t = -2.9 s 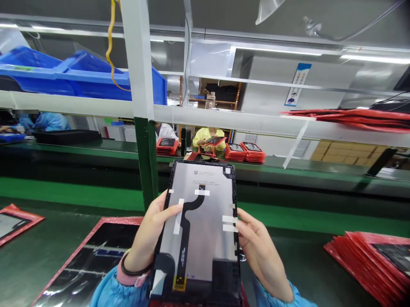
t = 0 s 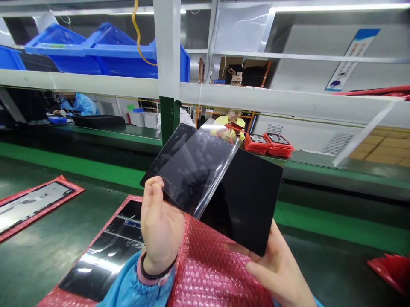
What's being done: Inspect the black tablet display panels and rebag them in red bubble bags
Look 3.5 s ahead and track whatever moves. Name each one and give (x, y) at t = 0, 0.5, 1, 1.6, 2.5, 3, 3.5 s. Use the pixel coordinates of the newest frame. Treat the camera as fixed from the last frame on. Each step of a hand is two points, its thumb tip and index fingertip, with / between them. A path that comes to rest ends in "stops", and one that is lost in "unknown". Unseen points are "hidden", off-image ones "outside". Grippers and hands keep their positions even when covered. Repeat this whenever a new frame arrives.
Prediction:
black tablet display panel with clear film: (215, 186) (205, 185) (220, 188) (228, 197) (226, 213) (210, 223) (211, 234)
left hand: (156, 182)/(162, 181) (173, 222)/(180, 228) (165, 182)/(171, 181) (170, 172)/(175, 171) (168, 171)/(171, 172) (161, 174)/(161, 178) (168, 175)/(168, 183)
right hand: (249, 253)/(252, 201) (239, 229)/(260, 197) (256, 238)/(264, 203) (267, 263)/(268, 209) (257, 266)/(248, 260) (264, 263)/(251, 274) unknown

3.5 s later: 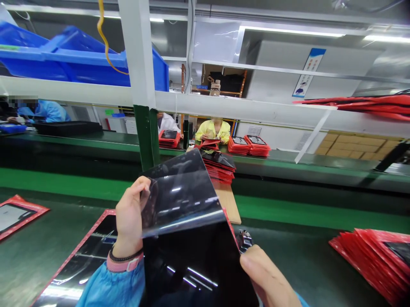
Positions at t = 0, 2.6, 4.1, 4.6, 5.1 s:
black tablet display panel with clear film: (189, 239) (230, 240) (205, 245) (221, 251) (218, 255)
left hand: (144, 184)/(144, 193) (191, 277)/(171, 208) (175, 192)/(185, 178) (183, 187)/(190, 175) (184, 186)/(191, 176)

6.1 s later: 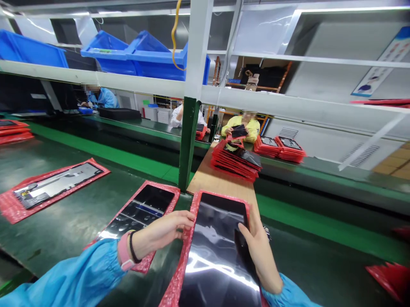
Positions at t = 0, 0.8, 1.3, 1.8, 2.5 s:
black tablet display panel with clear film: (219, 252) (154, 225) (140, 215) (145, 222) (145, 222)
red bubble bag: (186, 252) (153, 235) (135, 227) (160, 230) (160, 230)
left hand: (196, 224)/(197, 218) (151, 199)/(154, 194) (136, 200)/(137, 199) (165, 198)/(165, 192) (295, 223)/(288, 208)
right hand: (239, 218)/(247, 201) (264, 225)/(260, 222) (276, 233)/(274, 226) (297, 260)/(293, 253) (361, 276)/(359, 270)

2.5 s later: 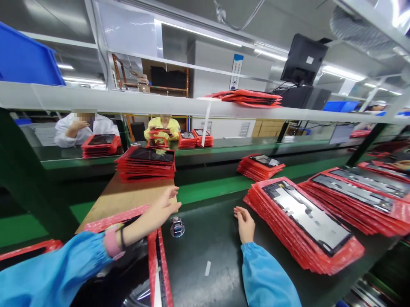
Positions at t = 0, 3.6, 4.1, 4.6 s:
stack of panels in red bubble bags: (261, 166) hidden hidden (197, 249)

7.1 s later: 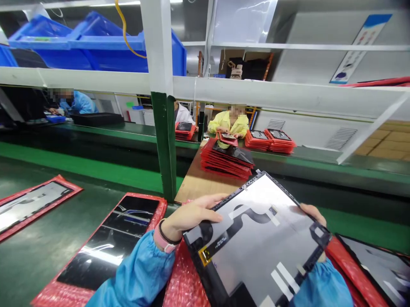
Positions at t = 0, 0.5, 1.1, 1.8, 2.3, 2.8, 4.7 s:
black tablet display panel with clear film: (256, 239) (234, 196) (233, 198) (257, 211) (253, 213) (246, 207) (208, 214)
left hand: (229, 222)/(241, 197) (222, 195)/(218, 173) (222, 197)/(217, 174) (226, 214)/(249, 213) (230, 222)/(236, 229) (192, 176)/(194, 176) unknown

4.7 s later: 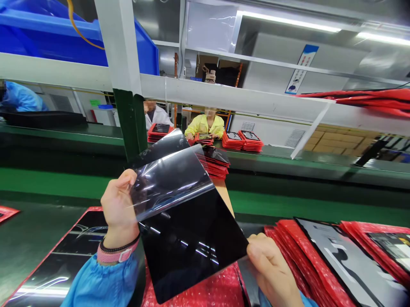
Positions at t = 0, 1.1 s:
black tablet display panel with clear film: (186, 217) (200, 238)

